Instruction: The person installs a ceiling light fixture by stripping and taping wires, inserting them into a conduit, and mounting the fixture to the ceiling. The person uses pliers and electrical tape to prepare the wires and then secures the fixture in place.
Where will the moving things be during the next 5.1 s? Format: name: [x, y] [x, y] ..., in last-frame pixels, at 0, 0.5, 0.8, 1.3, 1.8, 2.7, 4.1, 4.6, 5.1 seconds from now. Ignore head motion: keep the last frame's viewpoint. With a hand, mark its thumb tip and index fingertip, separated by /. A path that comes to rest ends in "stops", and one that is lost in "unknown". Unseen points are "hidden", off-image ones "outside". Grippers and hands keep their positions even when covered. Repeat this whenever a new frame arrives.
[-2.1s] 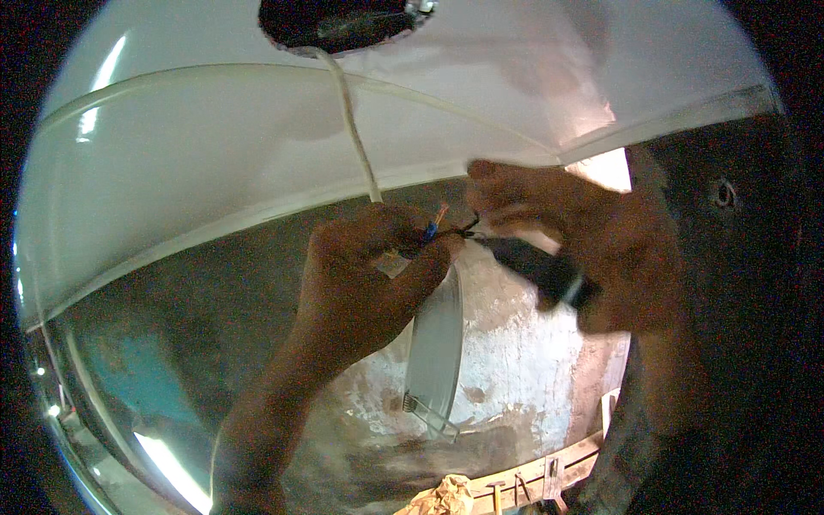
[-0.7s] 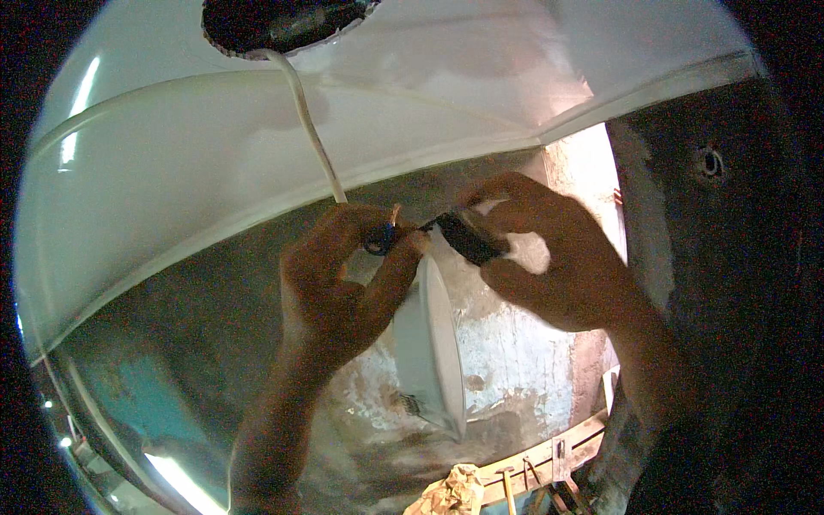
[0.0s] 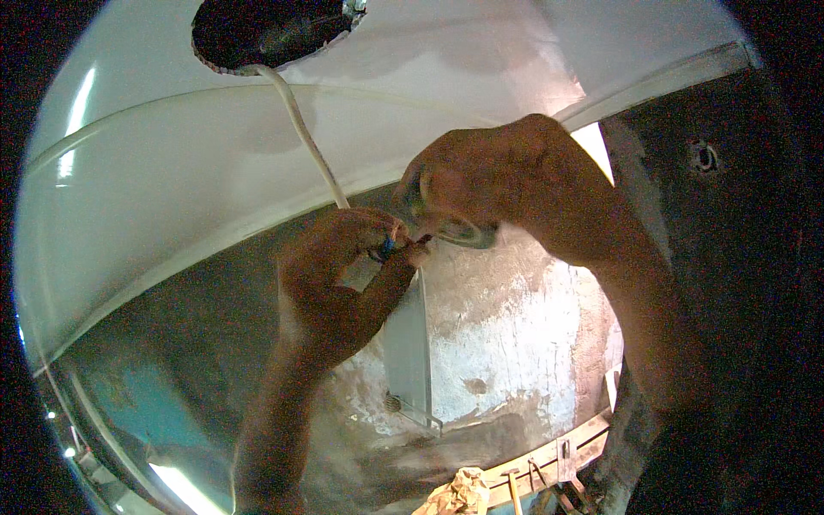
black electrical tape roll: [447, 214] [456, 265] [411, 193] [454, 268] [412, 202] [462, 253] [476, 247] [419, 188] [453, 212]
round white ceiling light: [408, 348] [427, 338] [418, 349] [424, 348] [419, 354] [424, 360] [427, 332] [428, 320] [428, 323]
left hand: [403, 252]/[388, 241] [399, 249]/[383, 239] [412, 260]/[395, 244] [397, 246]/[388, 237] [407, 250]/[396, 237] [410, 259]/[404, 242] [412, 229]/[398, 222] stops
right hand: [444, 228]/[424, 205] [460, 306]/[457, 280] [443, 209]/[430, 201] [460, 311]/[460, 288] [449, 238]/[416, 206] [449, 284]/[460, 275] [470, 266]/[479, 247] [451, 222]/[440, 221] [463, 221]/[444, 208]

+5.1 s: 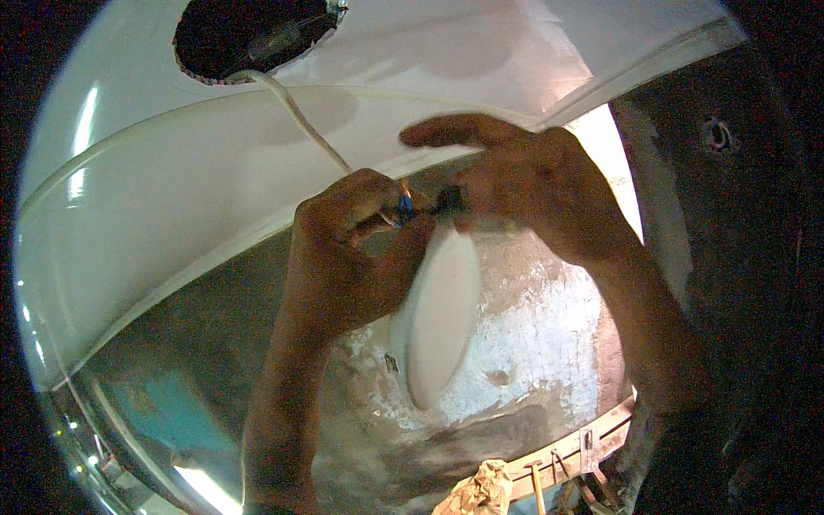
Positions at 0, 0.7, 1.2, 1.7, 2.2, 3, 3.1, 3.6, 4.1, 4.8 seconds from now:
black electrical tape roll: [453, 200] [468, 215] [441, 173] [447, 155] [449, 160] [474, 226] [477, 213] [493, 213] [573, 238] hidden
round white ceiling light: [436, 317] [446, 319] [442, 311] [447, 315] [449, 315] [441, 308] [430, 303] [445, 304] [422, 272] [438, 332]
white electrical cable: [315, 136] [321, 143] [322, 141] [324, 142] [322, 140] [320, 138] [320, 139] [320, 140] [323, 142] [321, 153]
left hand: [419, 219]/[404, 211] [422, 221]/[414, 207] [431, 227]/[420, 206] [431, 225]/[422, 211] [438, 224]/[423, 212] [435, 217]/[421, 207] [438, 217]/[424, 207] [441, 209]/[434, 197] [430, 191]/[421, 189] [401, 236]/[406, 219]
right hand: [463, 208]/[445, 196] [461, 226]/[453, 204] [466, 230]/[453, 182] [477, 222]/[458, 174] [477, 214]/[461, 181] [481, 236]/[471, 197] [488, 225]/[470, 195] [471, 237]/[466, 198] [548, 237]/[533, 233] [429, 232]/[436, 231]

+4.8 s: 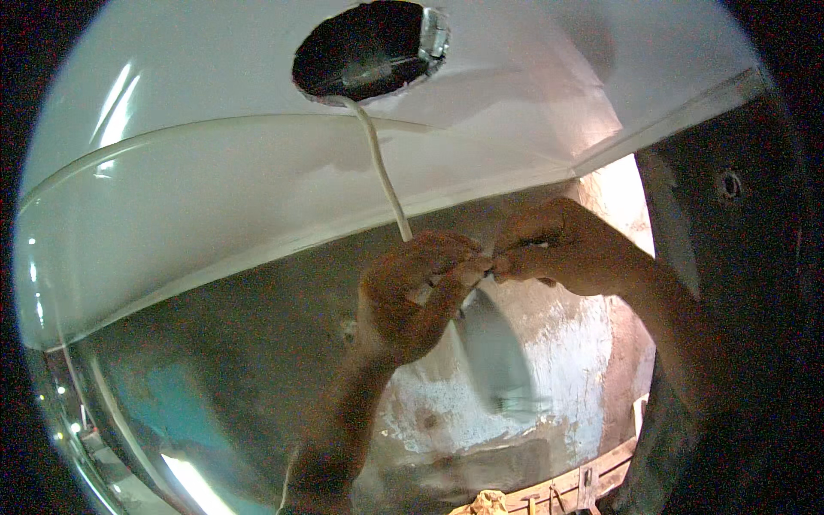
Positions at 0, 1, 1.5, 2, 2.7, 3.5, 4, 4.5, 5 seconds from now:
black electrical tape roll: hidden [519, 454] [520, 449] [522, 449] [619, 267] [501, 211] [513, 267] [492, 207] [511, 208]
round white ceiling light: [496, 354] [501, 374] [501, 374] [501, 374] [501, 374] [507, 341] [463, 365] [510, 341] [533, 345]
white electrical cable: [385, 180] [385, 190] [385, 190] [385, 190] [385, 190] [398, 156] [387, 162] [407, 156] [406, 158]
left hand: [470, 268]/[475, 253] [497, 467]/[492, 453] [485, 468]/[483, 456] [496, 460]/[497, 448] [417, 339]/[404, 320] [481, 258]/[460, 223] [452, 272]/[449, 261] [496, 260]/[489, 245] [495, 256]/[490, 253]
right hand: [495, 266]/[497, 266] [514, 475]/[510, 449] [520, 472]/[514, 456] [523, 467]/[519, 455] [603, 316]/[606, 272] [527, 239]/[505, 208] [518, 298]/[506, 269] [549, 259]/[510, 214] [551, 260]/[527, 212]

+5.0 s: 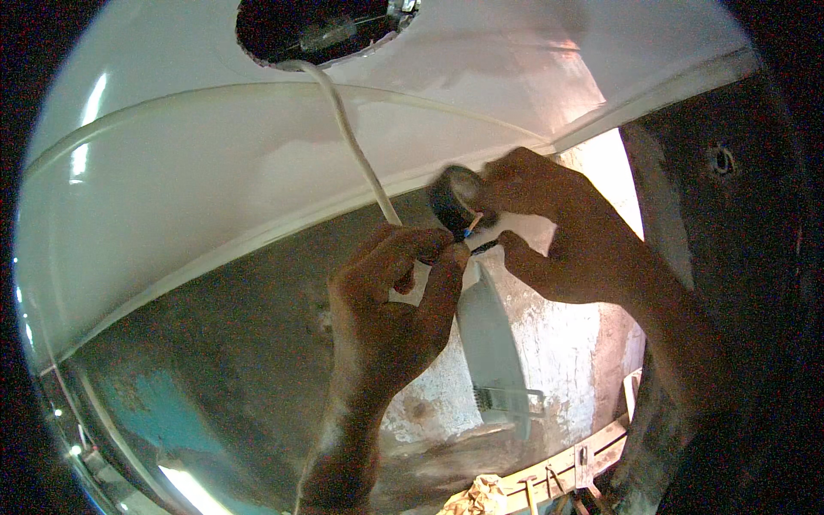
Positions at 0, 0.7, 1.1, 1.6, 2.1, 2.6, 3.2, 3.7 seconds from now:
black electrical tape roll: [461, 200] [506, 215] [508, 209] [514, 182] [510, 215] [524, 232] [538, 255] [535, 242]
round white ceiling light: [492, 350] [492, 349] [499, 349] [503, 351] [491, 348] [480, 364] [494, 362] [461, 378]
left hand: [445, 255]/[438, 251] [462, 250]/[461, 244] [470, 247]/[464, 242] [475, 245]/[466, 241] [458, 239]/[452, 231] [475, 261]/[464, 233] [467, 253]/[478, 236] [475, 256]/[470, 230]
right hand: [509, 256]/[479, 203] [523, 253]/[500, 214] [529, 262]/[513, 226] [525, 219]/[501, 181] [534, 246]/[516, 205] [536, 266]/[525, 237] [548, 292]/[515, 249] [534, 278]/[517, 244]

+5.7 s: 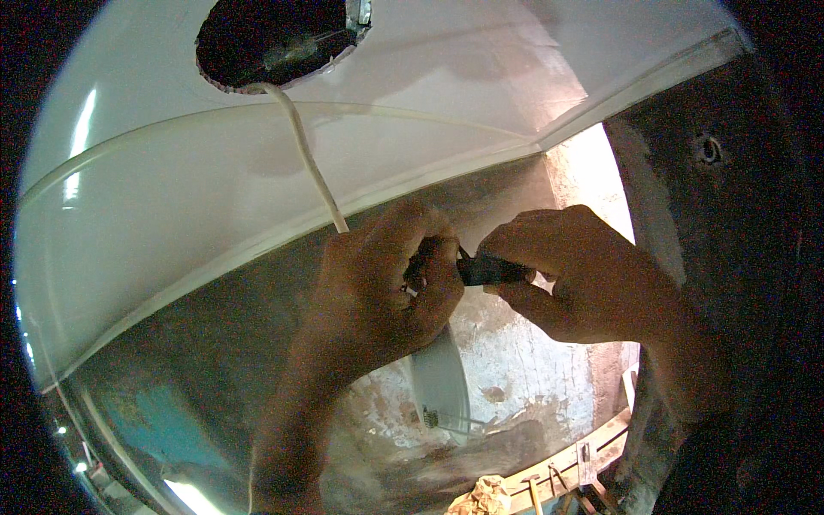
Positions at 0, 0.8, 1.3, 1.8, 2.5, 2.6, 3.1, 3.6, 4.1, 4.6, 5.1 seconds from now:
black electrical tape roll: [493, 269] [506, 251] [495, 258] [508, 264] [469, 278] [472, 267] [456, 274] [445, 272] [456, 252] [480, 255] [492, 294]
round white ceiling light: [439, 373] [427, 373] [452, 358] [414, 380] [438, 379] [423, 381] [414, 384] [426, 369] [416, 380] [428, 381] [430, 374]
white electrical cable: [310, 164] [313, 146] [315, 159] [303, 154] [297, 166] [293, 167] [290, 164] [294, 159] [293, 153] [294, 143] [299, 174]
left hand: [445, 244]/[439, 239] [446, 250]/[459, 235] [453, 226]/[444, 202] [460, 271]/[457, 244] [421, 212]/[412, 202] [412, 209]/[403, 199] [427, 255]/[437, 231] [408, 190]/[408, 205] [428, 235]/[425, 238] [332, 183]/[345, 180] [390, 284]/[398, 263]
right hand: [506, 289]/[487, 264] [502, 269]/[498, 250] [489, 284]/[504, 267] [484, 285]/[506, 270] [472, 299]/[475, 270] [488, 285]/[488, 247] [494, 263]/[472, 231] [485, 271]/[446, 258] [471, 266]/[453, 254] [506, 274]/[504, 261] [516, 317]/[511, 303]

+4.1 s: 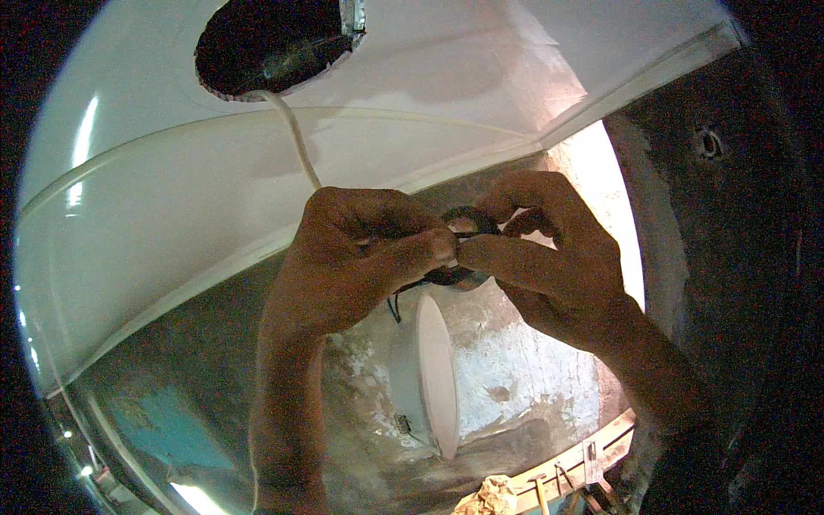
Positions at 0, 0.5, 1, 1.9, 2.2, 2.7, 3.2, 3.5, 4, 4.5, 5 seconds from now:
black electrical tape roll: [463, 246] [486, 250] [499, 287] [439, 233] [467, 270] [436, 229] [405, 219] [428, 214] [435, 216] [469, 251] [412, 224]
round white ceiling light: [425, 375] [437, 375] [439, 368] [470, 362] [426, 375] [442, 381] [453, 349] [450, 365] [447, 360] [453, 357] [465, 343]
white electrical cable: [301, 151] [304, 141] [308, 171] [312, 184] [306, 182] [304, 186] [307, 182] [302, 178] [306, 178] [309, 182] [319, 177]
left hand: [436, 229]/[433, 233] [341, 180]/[354, 177] [399, 279]/[406, 258] [425, 278]/[421, 260] [410, 272]/[406, 261] [417, 276]/[407, 266] [403, 272]/[391, 257] [368, 242]/[358, 227] [414, 275]/[405, 260] [420, 264]/[410, 253] [423, 269]/[410, 246]
right hand: [478, 260]/[460, 247] [512, 268]/[510, 254] [523, 310]/[518, 295] [482, 278]/[446, 242] [490, 299]/[467, 272] [486, 276]/[456, 238] [446, 233]/[414, 211] [463, 252]/[443, 221] [457, 260]/[451, 224] [498, 288]/[475, 263] [425, 204]/[416, 212]

